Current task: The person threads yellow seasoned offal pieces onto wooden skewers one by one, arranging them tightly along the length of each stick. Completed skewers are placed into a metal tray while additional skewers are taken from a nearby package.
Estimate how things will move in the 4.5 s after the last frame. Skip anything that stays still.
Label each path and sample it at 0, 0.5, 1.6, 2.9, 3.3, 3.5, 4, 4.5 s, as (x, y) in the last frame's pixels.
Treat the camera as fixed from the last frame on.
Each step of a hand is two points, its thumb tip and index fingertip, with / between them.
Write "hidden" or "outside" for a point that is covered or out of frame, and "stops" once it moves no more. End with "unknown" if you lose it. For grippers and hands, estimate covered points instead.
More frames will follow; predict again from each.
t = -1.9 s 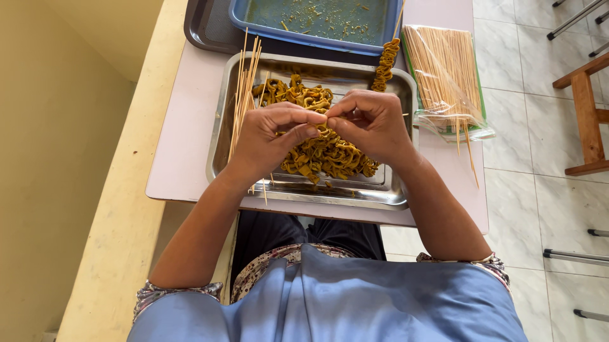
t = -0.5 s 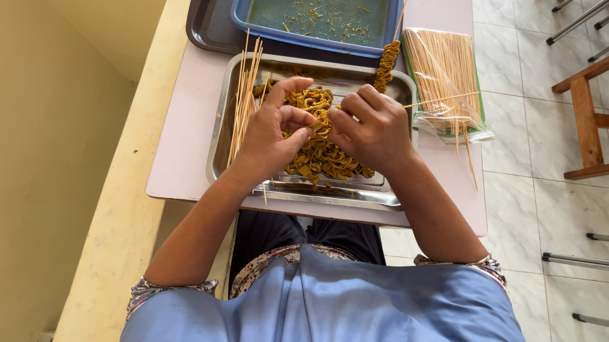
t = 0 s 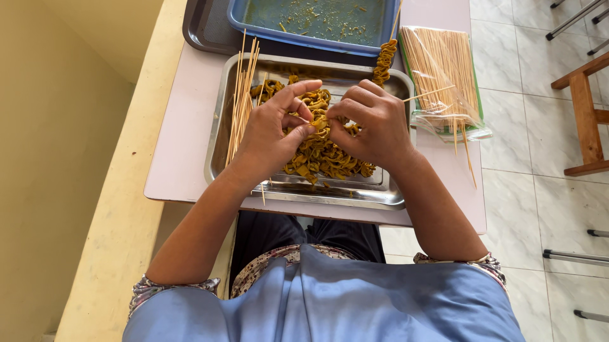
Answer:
wooden skewer: (398, 102) (395, 114) hidden hidden hidden hidden (416, 92) (419, 71)
long yellow seasoned offal strip: (320, 124) (326, 120) (381, 74) hidden (378, 57) (365, 81) (341, 82) (335, 86)
left hand: (312, 130)/(318, 83) (321, 124)/(327, 112) (360, 71)/(369, 68) unknown
right hand: (334, 119)/(334, 117) (338, 117)/(333, 113) (406, 79)/(409, 71) unknown

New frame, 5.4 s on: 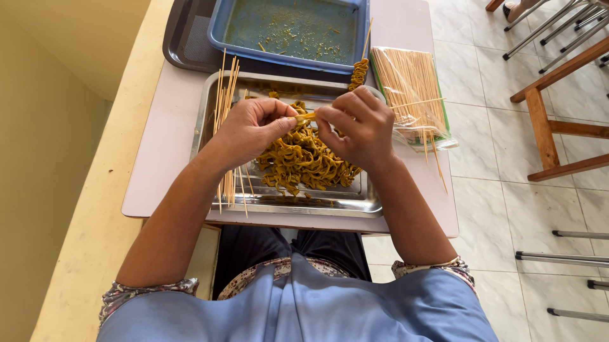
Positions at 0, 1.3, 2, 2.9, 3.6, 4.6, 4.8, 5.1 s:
wooden skewer: (385, 107) (373, 109) hidden (366, 116) (372, 115) (369, 121) stops
long yellow seasoned offal strip: (304, 117) (305, 120) (311, 128) (302, 131) (301, 133) (308, 133) (308, 128) (304, 135)
left hand: (294, 123)/(297, 121) (296, 123)/(296, 111) (308, 130)/(315, 118) (292, 137)/(290, 92) (293, 139)/(303, 95) (305, 139)/(309, 126) (310, 139)/(304, 107) (301, 143)/(304, 99)
right hand: (320, 112)/(321, 115) (315, 119)/(317, 115) (317, 125)/(314, 119) (318, 128)/(318, 123) (314, 130)/(313, 127) (316, 129)/(310, 123) (316, 130)/(308, 119) (311, 132)/(306, 126)

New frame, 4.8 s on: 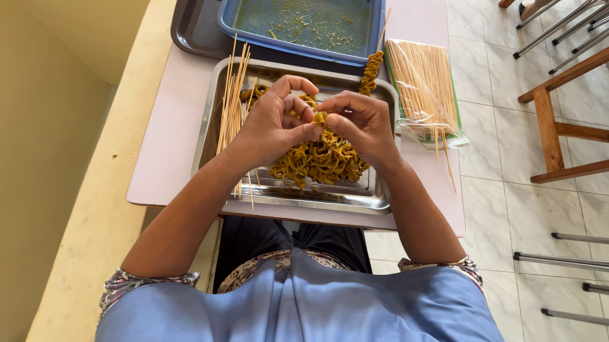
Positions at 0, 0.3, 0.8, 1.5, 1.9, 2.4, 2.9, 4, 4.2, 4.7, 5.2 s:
long yellow seasoned offal strip: (320, 119) (315, 126) (308, 128) (310, 130) (319, 129) (316, 120) (348, 113) (348, 102) (354, 92) (375, 85) (416, 50)
left hand: (322, 131)/(316, 98) (311, 134)/(317, 89) (299, 136)/(302, 86) (307, 136)/(315, 101) (313, 130)/(318, 122) (313, 128)/(308, 102) (311, 128)/(322, 115) (340, 101)/(341, 75) (333, 124)/(339, 113) (338, 76)/(345, 80) (342, 10)/(336, 14)
right hand: (328, 121)/(320, 110) (322, 123)/(318, 117) (327, 125)/(325, 119) (319, 128)/(318, 122) (324, 125)/(320, 118) (321, 121)/(316, 109) (390, 101)/(389, 92) (336, 112)/(338, 94) (352, 96)/(358, 80) (396, 69)/(411, 54) (412, 57)/(424, 49)

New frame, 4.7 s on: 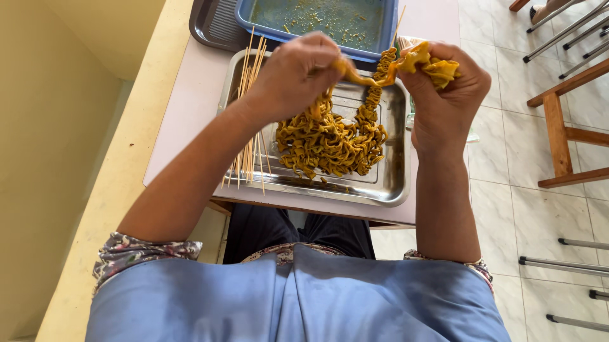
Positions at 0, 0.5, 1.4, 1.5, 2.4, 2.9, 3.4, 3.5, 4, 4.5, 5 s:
long yellow seasoned offal strip: (383, 80) (424, 46) (340, 103) (337, 103) (326, 108) (320, 109) (321, 108) (322, 109) (325, 110) stops
left hand: (345, 70)/(352, 75) (351, 5)/(345, 9) (332, 114)/(334, 103) (331, 112)/(332, 106) (314, 107)/(315, 112) (305, 114)/(306, 110) (308, 103)/(309, 107) (310, 106)/(304, 108) (314, 118)/(319, 110) (317, 116)/(318, 109) (321, 116)/(324, 112)
right hand: (404, 64)/(419, 49) (420, 52)/(432, 44) (347, 103)/(340, 94) (343, 104)/(340, 94) (336, 113)/(339, 99) (329, 113)/(335, 107) (334, 109)/(339, 102) (335, 109)/(338, 103) (331, 114)/(334, 109) (332, 117)/(334, 105) (334, 114)/(335, 104)

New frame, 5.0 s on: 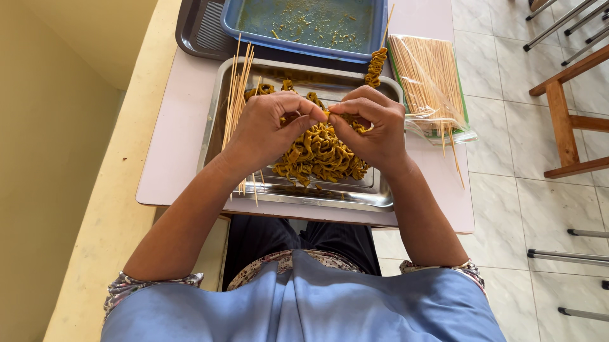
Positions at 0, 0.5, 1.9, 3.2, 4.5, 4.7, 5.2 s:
long yellow seasoned offal strip: (326, 116) (343, 117) (320, 128) (325, 121) (320, 129) stops
left hand: (319, 121)/(322, 116) (331, 125)/(334, 112) (307, 134)/(312, 80) (317, 129)/(321, 124) (306, 140)/(320, 91) (297, 139)/(325, 90) (313, 133)/(319, 115)
right hand: (333, 118)/(333, 108) (332, 123)/(335, 108) (334, 127)/(335, 125) (332, 123)/(331, 117) (336, 128)/(337, 126) (331, 132)/(334, 130) (329, 130)/(329, 123)

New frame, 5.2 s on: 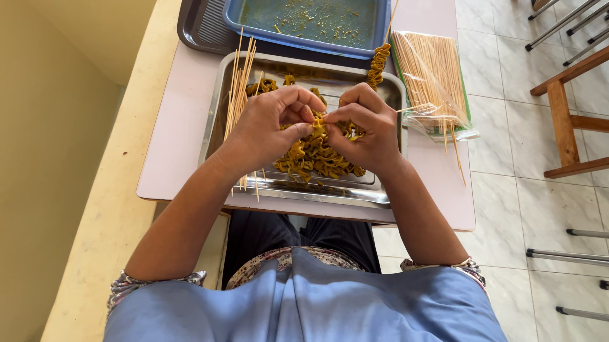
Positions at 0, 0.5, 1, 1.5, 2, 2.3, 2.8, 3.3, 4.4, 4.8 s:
wooden skewer: (390, 112) (394, 113) (393, 117) (402, 110) (420, 105) (463, 86) (452, 103) (440, 109) (405, 117) (397, 119)
long yellow seasoned offal strip: (319, 122) (335, 117) (332, 117) (325, 121) (345, 117) (366, 102) (354, 119) (348, 122) (346, 118) (333, 123)
left hand: (313, 128)/(320, 110) (325, 122)/(339, 104) (327, 125)/(325, 70) (309, 128)/(321, 85) (329, 133)/(331, 122) (344, 118)/(348, 109) (331, 127)/(342, 123) (334, 130)/(340, 122) (338, 121)/(343, 111) (335, 133)/(334, 111)
right hand: (330, 125)/(330, 118) (340, 113)/(340, 108) (333, 119)/(331, 110) (343, 120)/(342, 113) (362, 111)/(363, 106) (389, 100)/(396, 91) (380, 114)/(379, 109) (365, 126)/(364, 123) (353, 120)/(353, 115) (339, 124)/(339, 113)

